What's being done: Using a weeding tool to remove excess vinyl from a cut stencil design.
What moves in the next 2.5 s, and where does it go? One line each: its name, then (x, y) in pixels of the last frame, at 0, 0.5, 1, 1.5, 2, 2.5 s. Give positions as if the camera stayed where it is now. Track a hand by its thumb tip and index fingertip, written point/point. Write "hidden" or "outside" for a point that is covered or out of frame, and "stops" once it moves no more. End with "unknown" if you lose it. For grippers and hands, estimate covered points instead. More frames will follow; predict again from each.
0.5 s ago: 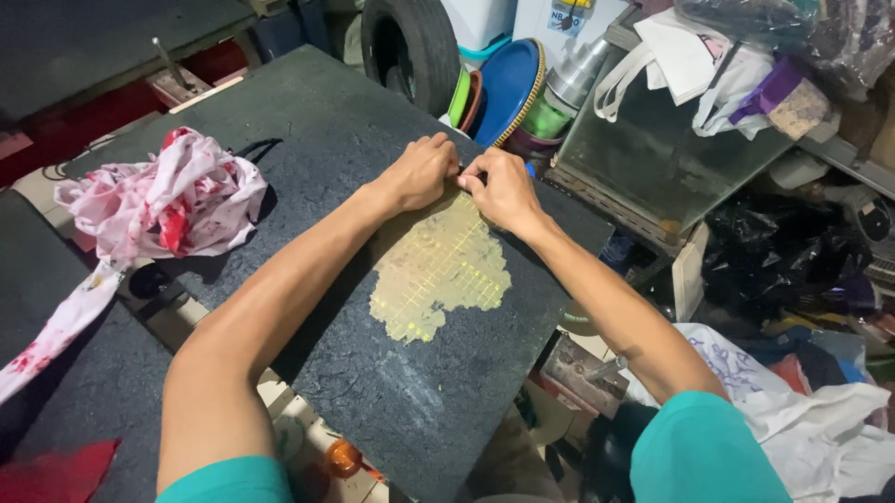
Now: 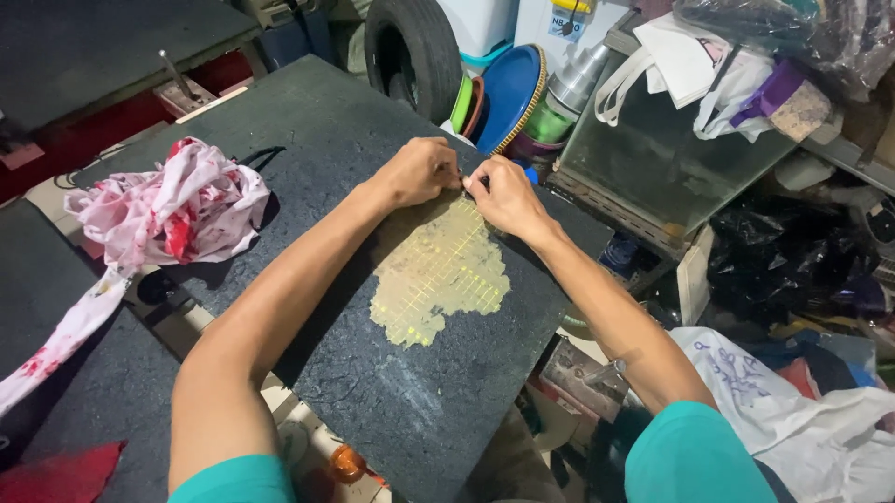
small dark weeding tool: hidden hidden (459, 178) (446, 166) stops
left hand: (460, 179)/(451, 178) (460, 173)/(448, 171) (454, 170)/(448, 168) (438, 137)/(446, 150) stops

